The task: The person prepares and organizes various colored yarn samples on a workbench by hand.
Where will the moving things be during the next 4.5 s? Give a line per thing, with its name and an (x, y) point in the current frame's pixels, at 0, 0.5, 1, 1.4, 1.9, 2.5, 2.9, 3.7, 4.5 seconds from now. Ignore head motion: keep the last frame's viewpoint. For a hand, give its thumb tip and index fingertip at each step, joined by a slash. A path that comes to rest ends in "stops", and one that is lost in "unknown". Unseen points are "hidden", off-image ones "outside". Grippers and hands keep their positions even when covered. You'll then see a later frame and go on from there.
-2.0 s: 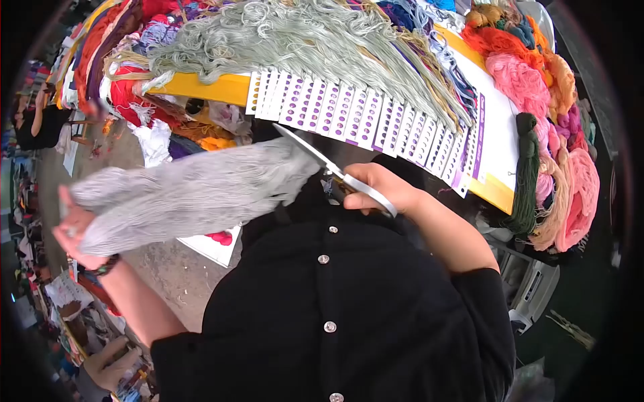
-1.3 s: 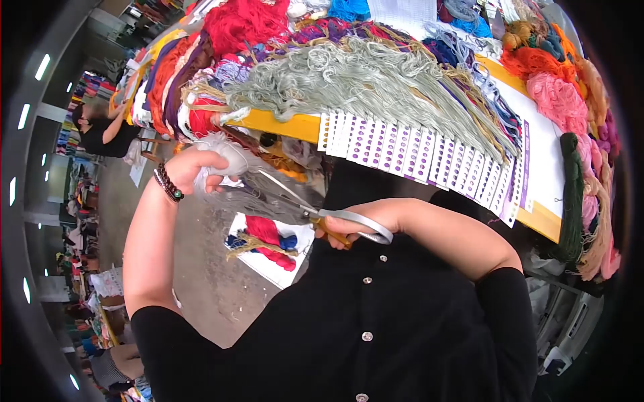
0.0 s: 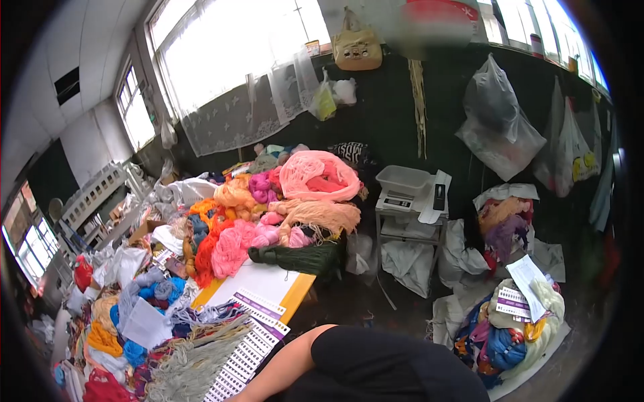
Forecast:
large metal scissors with yellow handle: hidden hidden outside (232, 327) (253, 279) (263, 287) stops

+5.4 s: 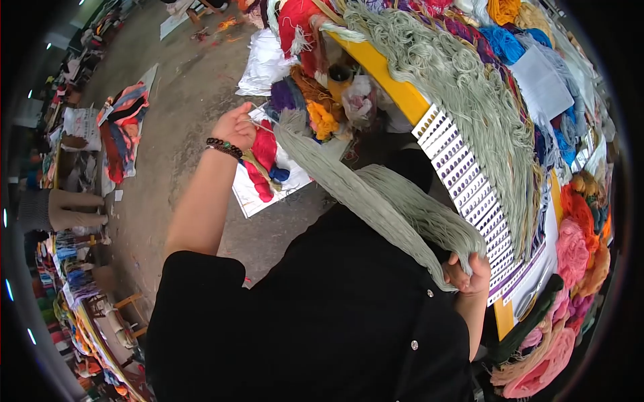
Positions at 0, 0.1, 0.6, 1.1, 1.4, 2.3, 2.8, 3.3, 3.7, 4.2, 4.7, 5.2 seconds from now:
silver-grey thread skein: (402, 214) (402, 213) (403, 213) (406, 212) (406, 211) (418, 187) (426, 179) (439, 188) (442, 207) (468, 226) (439, 230) (411, 203)
thin white tie string: (262, 119) (259, 117) hidden hidden hidden (269, 152) (268, 144) (261, 151) (248, 142) (277, 121) (289, 140) (282, 153)
left hand: (245, 104)/(246, 105) (246, 103)/(247, 104) (249, 113)/(250, 113) (250, 123)/(250, 123) (252, 120)/(252, 121) (250, 143)/(262, 140) (253, 138)/(260, 139) (248, 134)/(249, 138) (240, 124)/(241, 126) (266, 95)/(265, 100) (279, 121)/(279, 127) (268, 117)/(268, 123)
right hand: (481, 253)/(454, 261) (481, 254)/(454, 262) (478, 252)/(451, 260) (467, 248)/(444, 258) (459, 247)/(443, 255) (473, 248)/(449, 257) (476, 249)/(453, 258) (477, 252)/(452, 259) (465, 259)/(447, 262) (486, 253)/(458, 258) (459, 250)/(445, 242) (526, 309)/(533, 307)

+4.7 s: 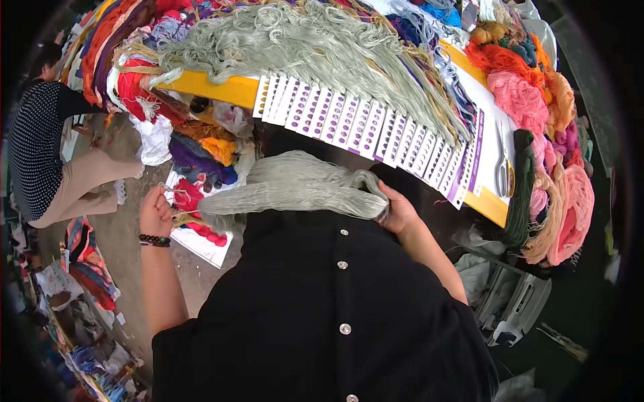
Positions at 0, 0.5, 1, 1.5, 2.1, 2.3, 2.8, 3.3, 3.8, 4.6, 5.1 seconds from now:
large metal scissors with yellow handle: (505, 164) (505, 164) (517, 137) (255, 176) (245, 179) (271, 166) (363, 160) (503, 174) stops
silver-grey thread skein: (302, 189) (184, 208) (184, 208) (184, 208) (184, 208) (184, 208) (184, 208) (184, 208) (184, 208) (317, 185) (321, 196)
thin white tie string: (173, 195) (180, 207) (173, 198) (162, 187) (119, 191) hidden hidden hidden hidden hidden hidden
left hand: (157, 187)/(159, 191) (151, 189)/(154, 193) (150, 182)/(154, 187) (146, 179)/(151, 183) (107, 194)/(113, 194) (134, 172)/(141, 169) (213, 147)/(209, 143) (245, 172)/(247, 163) (283, 200)/(284, 174) (281, 213)/(285, 200) (311, 190)/(318, 190)
right hand: (381, 180)/(364, 182) (507, 183)/(513, 176) (508, 158)/(506, 150) (272, 208)/(283, 163) (268, 200)/(281, 175) (286, 194)/(305, 171) (370, 194)/(382, 181) (498, 181)/(503, 194) (456, 187)/(463, 178) (352, 177)/(347, 166) (336, 209)/(331, 166)

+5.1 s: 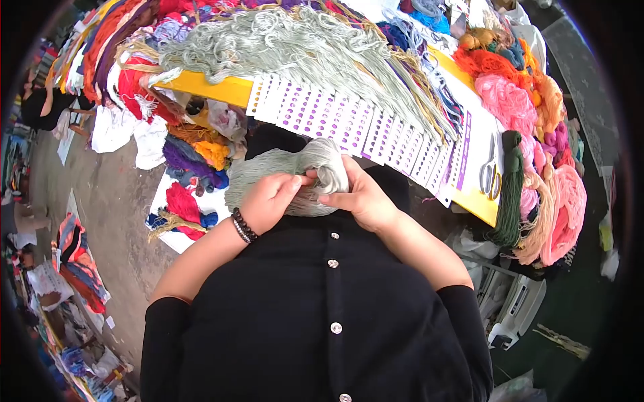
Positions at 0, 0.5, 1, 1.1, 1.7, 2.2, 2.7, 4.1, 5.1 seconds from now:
silver-grey thread skein: (307, 174) (261, 185) (260, 186) (228, 176) (88, 162) (116, 153) (205, 172) (195, 115) (197, 115)
thin bunch of silver-grey strands: hidden hidden hidden hidden hidden hidden hidden (238, 117) (253, 114)
left hand: (300, 180)/(307, 184) (286, 220)/(297, 185) (273, 226)/(287, 201) (214, 203)/(238, 170) (26, 177)/(41, 108) (82, 146)/(108, 91) (187, 156)/(231, 147) (232, 128)/(241, 108) (237, 133)/(244, 109)
right hand: (323, 199)/(319, 159) (296, 170)/(294, 148) (394, 85)/(374, 89) (460, 87)/(436, 86) (329, 173)/(330, 167) (232, 170)/(227, 137) (206, 194)/(210, 197) (244, 114)/(238, 123) (246, 123)/(242, 127)

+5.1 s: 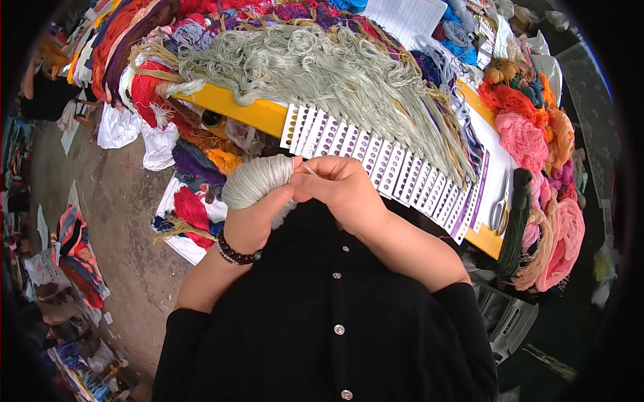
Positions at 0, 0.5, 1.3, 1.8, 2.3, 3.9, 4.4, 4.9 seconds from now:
silver-grey thread skein: (257, 181) (259, 182) (245, 192) (184, 194) (202, 163) hidden hidden (227, 154)
thin bunch of silver-grey strands: (306, 169) (309, 170) (358, 179) (486, 130) hidden hidden hidden (535, 42)
left hand: (288, 188)/(294, 160) (293, 186)/(299, 167) (187, 165)/(182, 174) (113, 184)/(116, 179) (171, 134)/(190, 104) unknown
right hand: (299, 179)/(293, 181) (301, 183)/(296, 187) (392, 141)/(381, 135) (598, 125)/(598, 137) (491, 74)/(486, 72) unknown

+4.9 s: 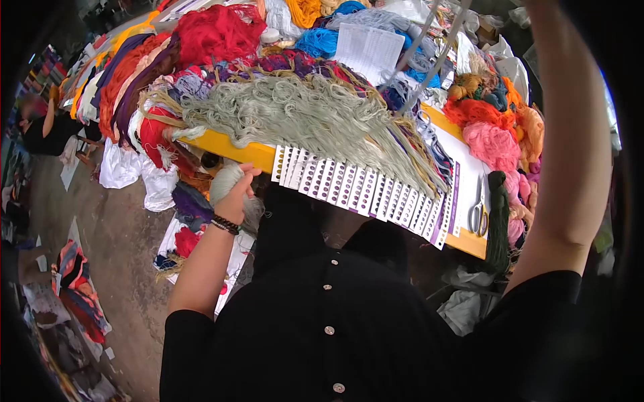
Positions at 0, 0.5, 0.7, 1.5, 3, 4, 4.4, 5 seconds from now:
silver-grey thread skein: (229, 186) (229, 180) (233, 182) (261, 215) (252, 143) (248, 144) (248, 144) (228, 135)
thin bunch of silver-grey strands: (431, 60) (288, 202) (296, 191) (366, 161) (300, 142) (276, 142) (275, 140) (266, 140)
left hand: (249, 176)/(250, 167) (258, 175)/(262, 171) (255, 174)/(254, 172) (255, 199)/(259, 204) (274, 141)/(279, 135) (274, 145)/(275, 141) (270, 148)/(269, 150) (247, 133)/(251, 126)

